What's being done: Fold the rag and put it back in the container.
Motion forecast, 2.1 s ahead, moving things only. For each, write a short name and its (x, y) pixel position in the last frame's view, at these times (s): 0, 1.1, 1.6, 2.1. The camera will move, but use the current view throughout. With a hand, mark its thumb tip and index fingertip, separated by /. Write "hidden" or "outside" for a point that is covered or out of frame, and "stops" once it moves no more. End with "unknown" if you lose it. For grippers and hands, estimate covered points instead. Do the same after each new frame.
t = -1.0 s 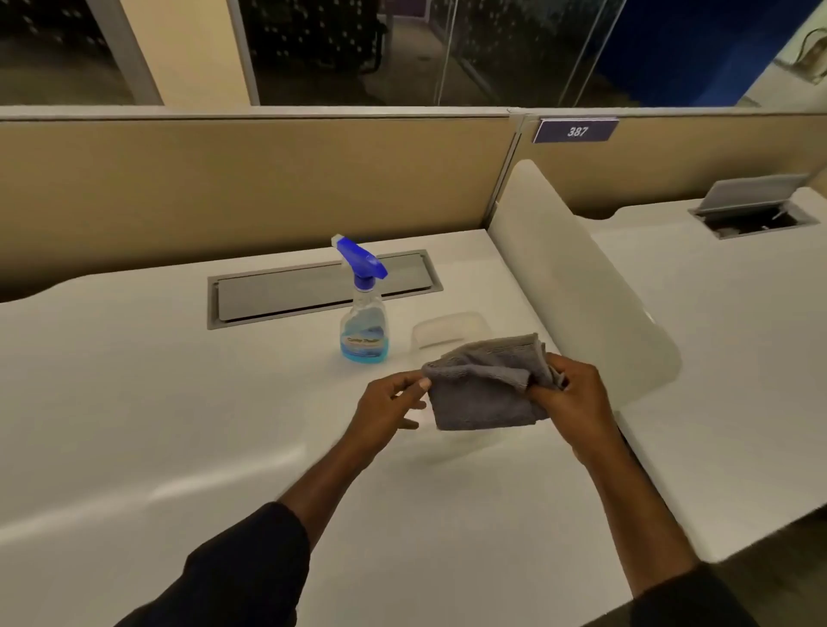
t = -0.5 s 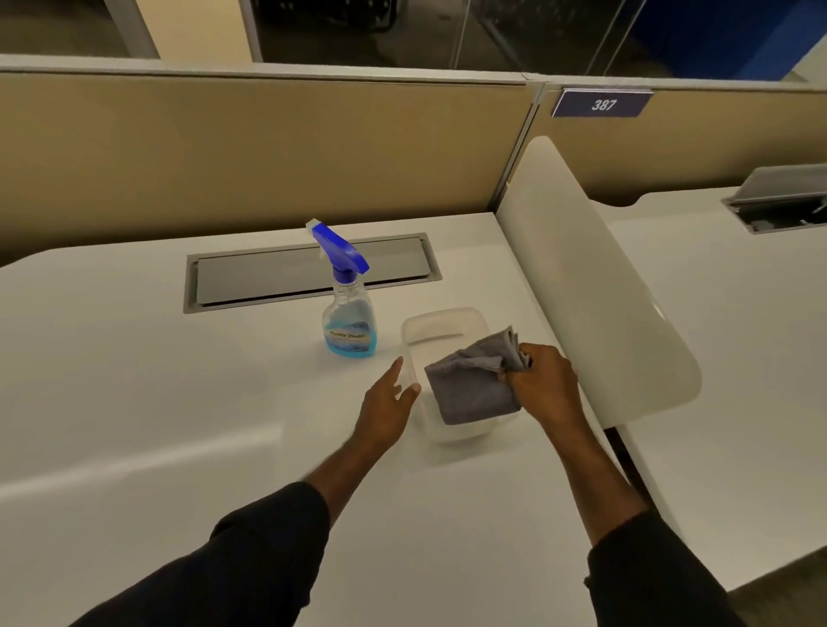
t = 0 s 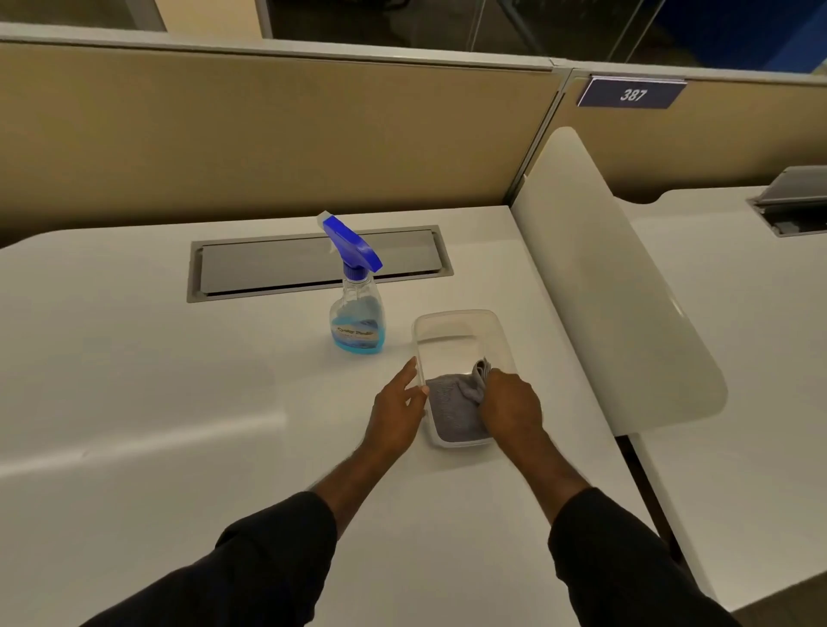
spray bottle with blue trigger head: (358, 296) (358, 296) (361, 292) (490, 264)
left hand: (426, 383)/(410, 357) (429, 382)/(414, 363) (427, 390)/(424, 373) (438, 381)/(419, 361)
right hand: (480, 387)/(492, 390) (420, 333)/(434, 308) (346, 268)/(374, 244) (489, 235)/(527, 200)

